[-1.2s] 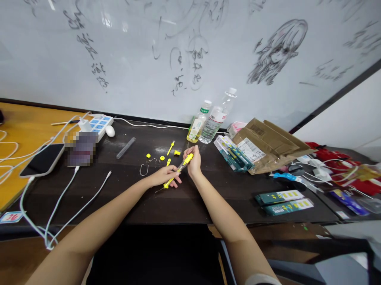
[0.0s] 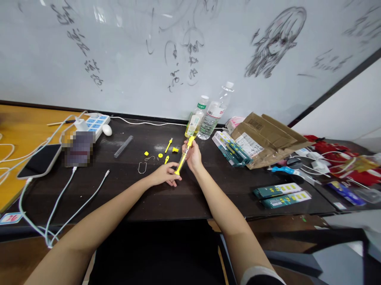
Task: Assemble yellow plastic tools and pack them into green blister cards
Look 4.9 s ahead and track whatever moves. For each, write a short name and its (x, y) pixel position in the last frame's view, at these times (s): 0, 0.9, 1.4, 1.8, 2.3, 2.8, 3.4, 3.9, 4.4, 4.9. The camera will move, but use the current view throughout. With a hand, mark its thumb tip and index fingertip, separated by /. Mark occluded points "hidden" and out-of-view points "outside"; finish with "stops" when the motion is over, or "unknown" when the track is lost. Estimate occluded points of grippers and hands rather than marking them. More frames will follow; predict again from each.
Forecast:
yellow plastic spring scale: (185, 156) (191, 154) (185, 156) (186, 153) (190, 154) (190, 153) (202, 160) (197, 157) (184, 161) (177, 157)
left hand: (182, 177)/(181, 168) (181, 179)/(174, 184) (181, 186)/(171, 191) (179, 179)/(174, 185) (179, 173)/(171, 179) (178, 171)/(175, 173) (186, 190)/(184, 191) (184, 190)/(183, 191) (182, 176)/(176, 176) (178, 169)/(173, 171)
right hand: (194, 138)/(185, 142) (203, 135)/(195, 141) (196, 138)/(189, 143) (198, 136)/(190, 141) (198, 137)/(197, 144) (201, 141)/(196, 141) (213, 141)/(207, 140) (207, 140)/(202, 140) (191, 141)/(184, 141) (185, 144)/(182, 139)

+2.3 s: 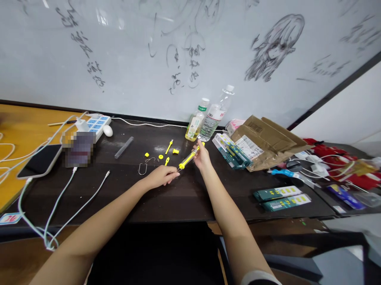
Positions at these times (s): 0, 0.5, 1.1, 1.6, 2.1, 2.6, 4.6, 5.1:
yellow plastic spring scale: (191, 156) (190, 154) (202, 161) (198, 159) (185, 162) (178, 158) (167, 162) (167, 160)
long green and white packaging box: (278, 193) (278, 193) (278, 193) (278, 193) (278, 193) (278, 193) hidden (206, 148)
left hand: (180, 174)/(172, 181) (179, 173)/(175, 174) (186, 191)/(185, 193) (185, 192)/(183, 193) (182, 178)/(177, 177) (179, 171)/(174, 173) (171, 159)/(169, 155) (171, 159)/(169, 154)
right hand: (198, 139)/(198, 145) (201, 143)/(197, 143) (213, 143)/(208, 142) (207, 142)/(202, 142) (192, 143)/(185, 143) (186, 145)/(182, 140) unknown

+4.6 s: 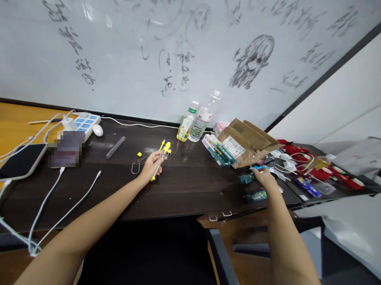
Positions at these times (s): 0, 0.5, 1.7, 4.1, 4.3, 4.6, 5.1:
yellow plastic spring scale: (160, 161) (160, 158) (157, 143) (150, 143) (156, 147) (165, 142) (165, 143)
long green and white packaging box: hidden (198, 145) hidden (177, 166) (179, 164) (179, 167) (178, 169)
left hand: (164, 158)/(162, 154) (164, 157)/(162, 153) (156, 149)/(158, 138) (148, 152)/(154, 137) (154, 156)/(156, 140) (159, 150)/(164, 135) (161, 151)/(164, 138)

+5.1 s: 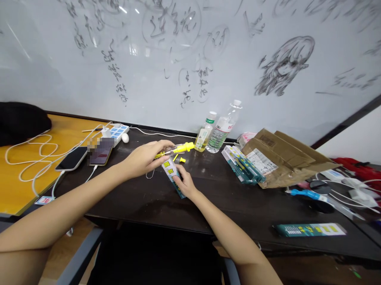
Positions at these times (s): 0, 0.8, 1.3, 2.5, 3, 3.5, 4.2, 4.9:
yellow plastic spring scale: (173, 151) (140, 152) (141, 149) (162, 155) hidden hidden hidden hidden
long green and white packaging box: (174, 176) (174, 173) (169, 175) (174, 174) (173, 175) (177, 169) (176, 167) (175, 170)
left hand: (167, 158)/(172, 147) (135, 158)/(145, 147) (141, 143)/(143, 138) (153, 158)/(154, 154) (160, 156)/(161, 154) (175, 168)/(176, 151) (182, 157)/(178, 154) (178, 155)/(184, 152)

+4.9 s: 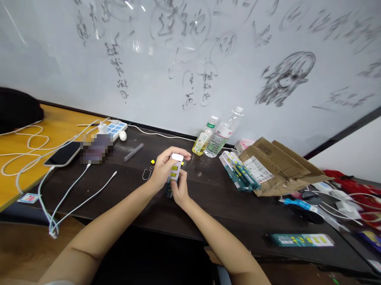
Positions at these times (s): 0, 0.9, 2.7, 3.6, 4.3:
long green and white packaging box: (174, 173) (176, 173) (250, 145) (258, 171) (258, 170)
left hand: (180, 158)/(186, 156) (179, 156)/(187, 156) (163, 163)/(165, 152) (163, 164)/(167, 161) (160, 161)/(164, 158)
right hand: (171, 181)/(175, 171) (172, 180)/(174, 170) (238, 163)/(247, 158) (255, 175)/(258, 171) (177, 167)/(173, 161)

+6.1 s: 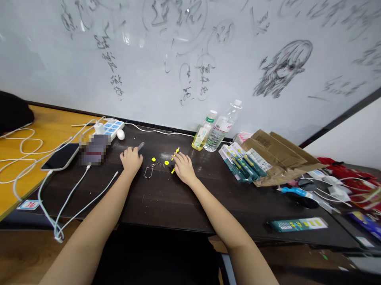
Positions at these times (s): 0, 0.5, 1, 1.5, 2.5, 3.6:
thin yellow plastic rod: (176, 154) (175, 156) (175, 159) (171, 160) (161, 155) (155, 160)
left hand: (141, 155)/(139, 150) (151, 155)/(153, 151) (168, 171)/(171, 170) (168, 165)/(172, 158) (161, 156)/(164, 159) (158, 163)/(155, 164)
right hand: (175, 166)/(171, 159) (173, 166)/(172, 160) (177, 162)/(174, 158) (171, 161)/(171, 161) (166, 172)/(164, 164) (170, 172)/(167, 172)

